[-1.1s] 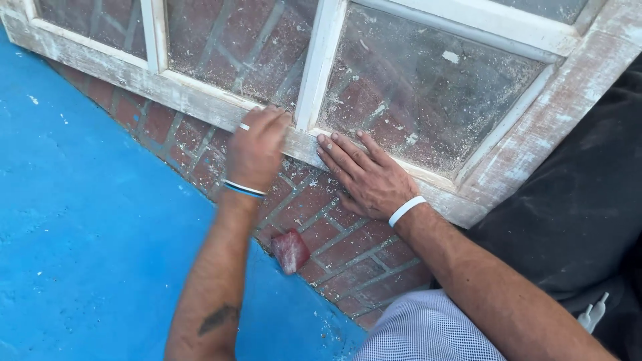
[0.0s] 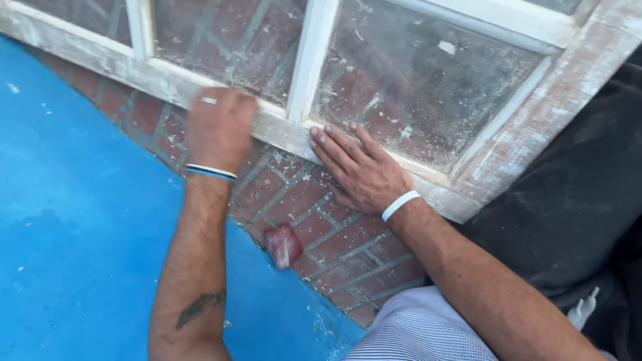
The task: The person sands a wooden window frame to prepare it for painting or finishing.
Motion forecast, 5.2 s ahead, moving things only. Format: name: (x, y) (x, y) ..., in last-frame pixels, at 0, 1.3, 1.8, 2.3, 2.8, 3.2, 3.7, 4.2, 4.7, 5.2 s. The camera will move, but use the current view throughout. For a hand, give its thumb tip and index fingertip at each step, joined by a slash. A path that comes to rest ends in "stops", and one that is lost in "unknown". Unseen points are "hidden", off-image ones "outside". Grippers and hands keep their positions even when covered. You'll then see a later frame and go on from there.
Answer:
small folded piece of sandpaper: hidden hidden (164, 71) (190, 78) (213, 85) (172, 72) (173, 73) (173, 75) (192, 84) hidden
left hand: (257, 104)/(258, 109) (208, 88)/(207, 91) (171, 82)/(173, 79) (199, 92)/(201, 84) (198, 84)/(200, 81) (180, 86)/(180, 79) (196, 86)/(196, 79) (186, 86)/(184, 84) (183, 83)/(182, 85) (178, 90)/(174, 89)

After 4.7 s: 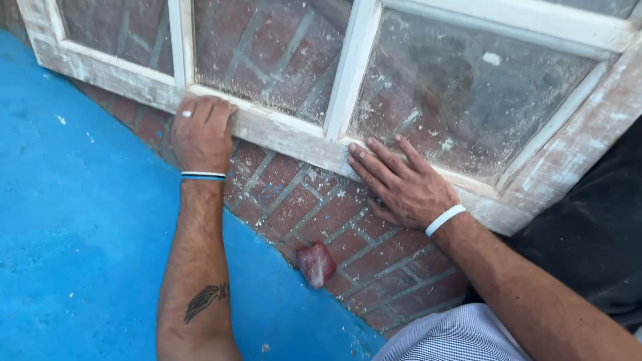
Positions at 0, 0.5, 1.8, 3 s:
small folded piece of sandpaper: (230, 106) hidden (334, 108) (351, 24)
left hand: (222, 105)/(220, 108) (217, 112)/(213, 112) (334, 108)/(334, 95) (350, 44)/(350, 32)
right hand: (372, 202)/(353, 162) (371, 201)/(353, 161) (378, 218)/(357, 160) (376, 203)/(357, 167)

